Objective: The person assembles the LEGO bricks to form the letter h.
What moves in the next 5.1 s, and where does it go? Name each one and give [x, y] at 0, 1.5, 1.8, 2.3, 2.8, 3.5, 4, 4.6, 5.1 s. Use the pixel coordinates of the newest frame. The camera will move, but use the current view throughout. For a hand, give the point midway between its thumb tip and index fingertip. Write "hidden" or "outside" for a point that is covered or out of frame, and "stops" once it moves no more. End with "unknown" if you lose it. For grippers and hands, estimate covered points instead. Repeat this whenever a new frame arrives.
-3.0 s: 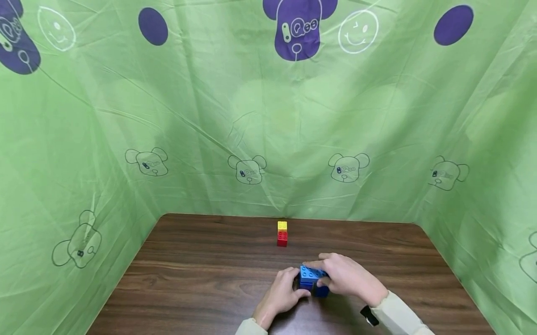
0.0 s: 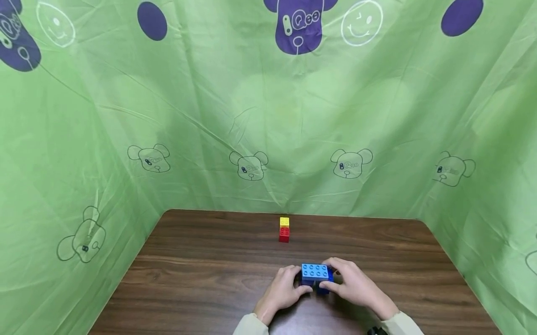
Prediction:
light blue flat LEGO plate: [315, 272] [341, 273] stops
blue and green LEGO stack: [307, 283] [328, 286] stops
dark blue LEGO stack: [325, 283] [346, 284] stops
red LEGO brick: [284, 234] [284, 234] [288, 236] [288, 235] [292, 238] [325, 236] [332, 244] [335, 265] [337, 265]
left hand: [308, 283] [287, 235] [285, 240] [286, 239] [290, 242] [328, 236] [335, 245] [336, 268] [337, 270]
right hand: [319, 279] [342, 279] stops

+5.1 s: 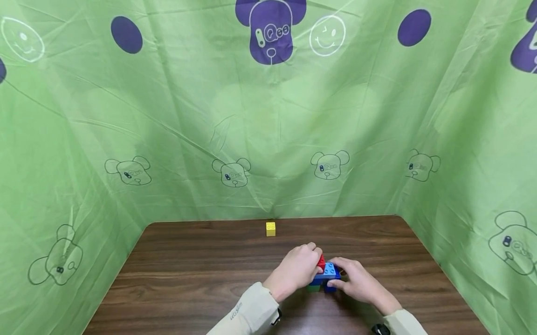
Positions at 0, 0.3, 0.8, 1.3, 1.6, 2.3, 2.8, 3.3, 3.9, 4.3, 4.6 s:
left hand: [320, 267] [320, 268] [320, 270] [320, 272] [320, 272] [308, 266] [282, 218] [277, 222] [273, 234] [272, 237] [279, 226]

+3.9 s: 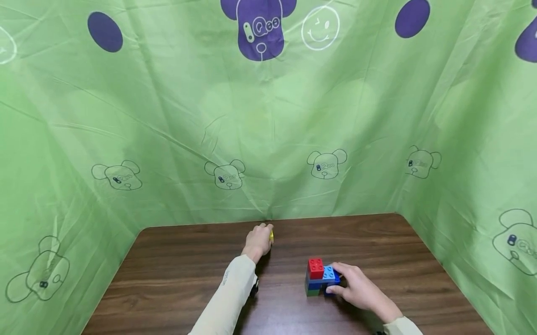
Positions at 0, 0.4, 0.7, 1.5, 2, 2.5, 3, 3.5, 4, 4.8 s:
yellow LEGO brick: [271, 236] [272, 238] [276, 230] [315, 232] [319, 253] [320, 259] stops
left hand: [270, 237] [268, 239] [275, 229] [319, 230] [322, 251] [320, 260] [320, 265] [321, 267] [320, 268] [310, 280]

